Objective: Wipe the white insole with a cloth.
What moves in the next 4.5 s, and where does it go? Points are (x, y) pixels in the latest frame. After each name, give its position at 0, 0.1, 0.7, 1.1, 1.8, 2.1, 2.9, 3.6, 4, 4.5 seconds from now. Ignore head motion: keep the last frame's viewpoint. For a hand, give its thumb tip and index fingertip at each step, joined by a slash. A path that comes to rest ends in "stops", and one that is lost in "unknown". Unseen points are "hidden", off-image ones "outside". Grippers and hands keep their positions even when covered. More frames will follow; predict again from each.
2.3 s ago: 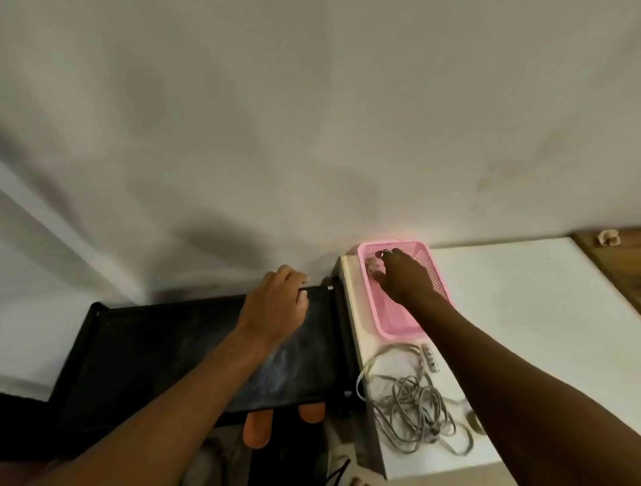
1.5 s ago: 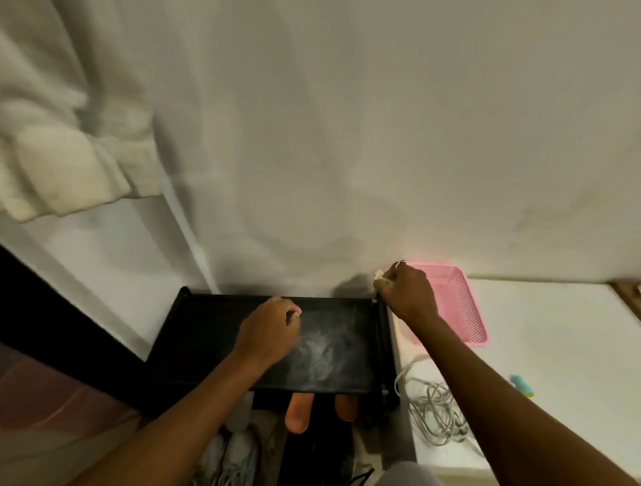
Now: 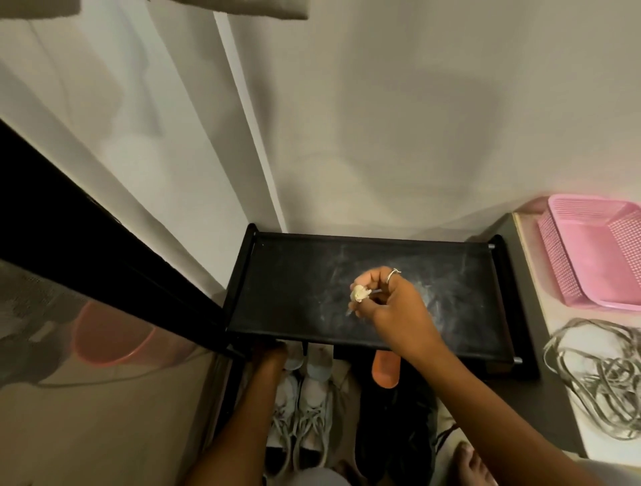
small crumpled white cloth: (360, 294) (359, 294) (352, 441) hidden hidden hidden hidden hidden hidden hidden
white insole: hidden (294, 354) (256, 485) hidden hidden hidden hidden hidden hidden hidden
right hand: (356, 297)/(356, 292) (355, 299)/(356, 293) (361, 458)/(333, 435) unknown

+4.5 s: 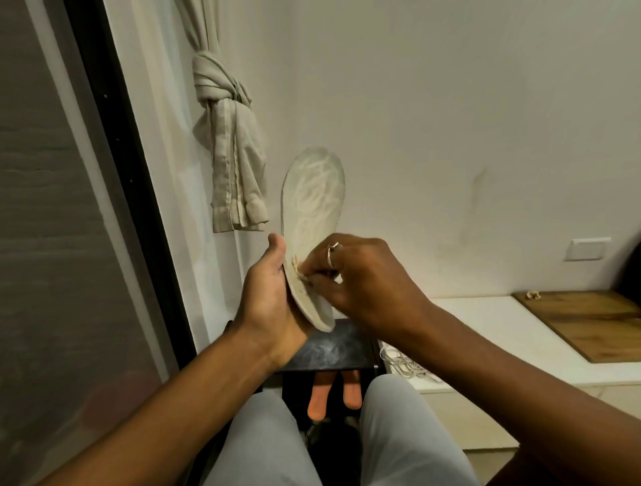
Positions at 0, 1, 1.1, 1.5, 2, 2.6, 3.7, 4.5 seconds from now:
small crumpled white cloth: (298, 268) (300, 259) (313, 231) (323, 228) (309, 241) (309, 213) (328, 198) (291, 208)
white insole: (309, 236) (314, 239) (321, 251) (326, 253) (318, 257) (313, 278) (321, 288) (304, 302)
left hand: (273, 235)/(330, 239) (292, 238)/(341, 245) (297, 237)/(342, 243) (300, 236)/(344, 240) (303, 237)/(342, 244) (284, 228)/(338, 242) (292, 231)/(354, 254) (278, 226)/(327, 231)
right hand: (309, 280)/(300, 271) (309, 275)/(301, 268) (324, 243)/(316, 237) (333, 241)/(326, 234) (317, 251)/(310, 247) (317, 220)/(311, 214) (335, 209)/(329, 204) (299, 222)/(295, 212)

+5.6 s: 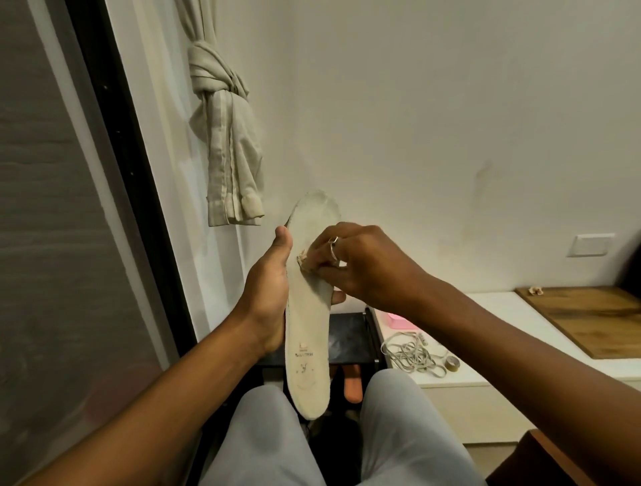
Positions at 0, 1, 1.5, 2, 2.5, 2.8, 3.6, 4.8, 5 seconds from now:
small crumpled white cloth: (302, 261) (330, 207) (324, 194) (309, 239) (329, 208) (316, 205) (330, 217) (298, 226) (330, 201)
left hand: (284, 226)/(331, 232) (290, 225)/(336, 237) (299, 231)/(340, 238) (290, 228)/(331, 234) (295, 230)/(338, 241) (297, 230)/(337, 237) (296, 229)/(337, 235) (295, 229)/(334, 230) (302, 227)/(327, 211)
right hand: (318, 271)/(308, 268) (342, 215)/(336, 212) (329, 205)/(325, 198) (323, 250)/(313, 246) (342, 215)/(333, 210) (329, 214)/(323, 207) (342, 224)/(332, 221) (312, 238)/(306, 231) (340, 211)/(332, 204)

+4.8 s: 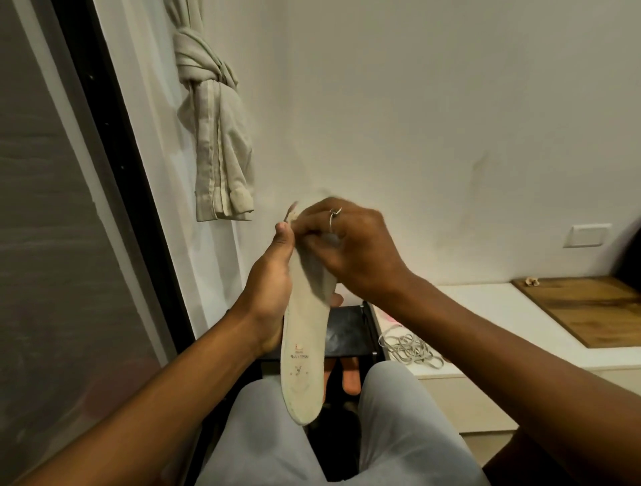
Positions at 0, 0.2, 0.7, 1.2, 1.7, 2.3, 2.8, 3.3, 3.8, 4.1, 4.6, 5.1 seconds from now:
small crumpled white cloth: (291, 218) (324, 193) (314, 211) (315, 196) (328, 190) (335, 188) (294, 223) (308, 209) (318, 231) (323, 238) (319, 276) (327, 243)
left hand: (288, 222)/(328, 223) (295, 220)/(321, 203) (293, 220)/(317, 200) (297, 222)/(325, 208) (300, 224)/(324, 205) (306, 227)/(329, 205) (292, 225)/(335, 232) (285, 220)/(338, 227) (302, 227)/(330, 224) (295, 224)/(328, 225) (302, 228)/(334, 227) (296, 223)/(330, 225)
right hand: (306, 231)/(300, 223) (334, 203)/(326, 195) (330, 221)/(321, 216) (325, 207)/(321, 199) (338, 201)/(331, 196) (343, 197)/(338, 191) (310, 240)/(302, 230) (317, 224)/(314, 214) (333, 237)/(326, 232) (338, 245)/(331, 241) (340, 271)/(327, 269) (345, 244)/(334, 238)

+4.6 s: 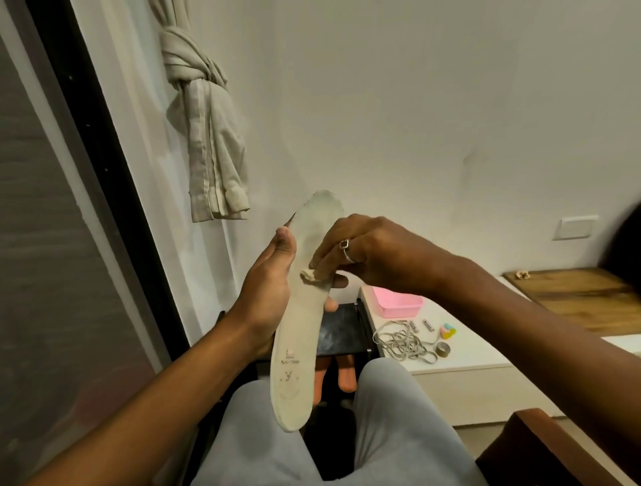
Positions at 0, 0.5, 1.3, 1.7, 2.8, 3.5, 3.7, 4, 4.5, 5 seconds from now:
small crumpled white cloth: (309, 275) (315, 241) (319, 193) (295, 222) (302, 238) (274, 263) (281, 233) (287, 231) (298, 224) (284, 273)
white insole: (303, 309) (299, 305) (303, 305) (300, 308) (299, 302) (292, 305) (294, 306) (295, 304) stops
left hand: (288, 226)/(322, 225) (283, 221)/(318, 223) (289, 224)/(323, 227) (285, 224)/(324, 233) (273, 218)/(318, 218) (243, 211)/(314, 218) (246, 210)/(315, 220) (253, 210)/(319, 221) (265, 214)/(312, 223) (264, 213)/(308, 222)
right hand: (329, 268)/(316, 267) (334, 242)/(323, 236) (332, 199)/(327, 193) (310, 232)/(307, 227) (317, 246)/(318, 244) (289, 266)/(294, 264) (293, 243)/(298, 242) (298, 241)/(303, 237) (309, 238)/(312, 233) (296, 288)/(297, 277)

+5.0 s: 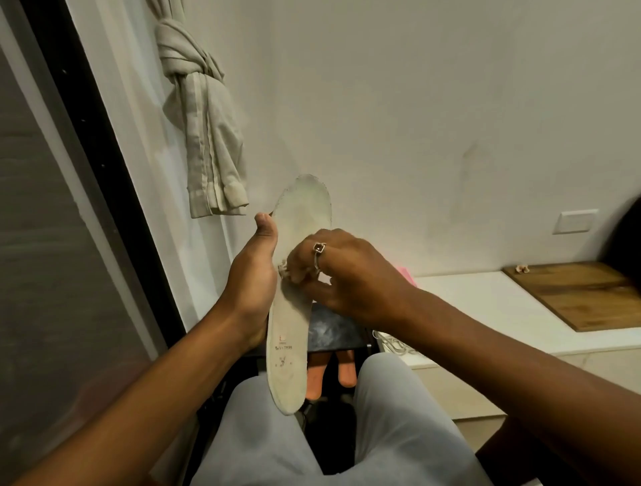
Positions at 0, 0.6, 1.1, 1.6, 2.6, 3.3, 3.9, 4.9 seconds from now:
small crumpled white cloth: (283, 269) (288, 204) (313, 191) (267, 285) (272, 240) (286, 224) (259, 276) (268, 233)
white insole: (292, 296) (293, 293) (298, 295) (285, 286) (283, 259) (288, 255) (277, 247) (278, 221)
left hand: (262, 208)/(307, 217) (268, 210)/(321, 220) (272, 212)/(322, 227) (241, 205)/(300, 221) (254, 210)/(310, 229) (255, 210)/(305, 218) (236, 206)/(293, 220) (247, 209)/(303, 218)
right hand: (296, 284)/(297, 272) (300, 214)/(305, 212) (325, 199)/(330, 201) (276, 290)/(294, 293) (285, 246)/(297, 250) (305, 231)/(308, 234) (271, 277)/(297, 283) (278, 235)/(293, 244)

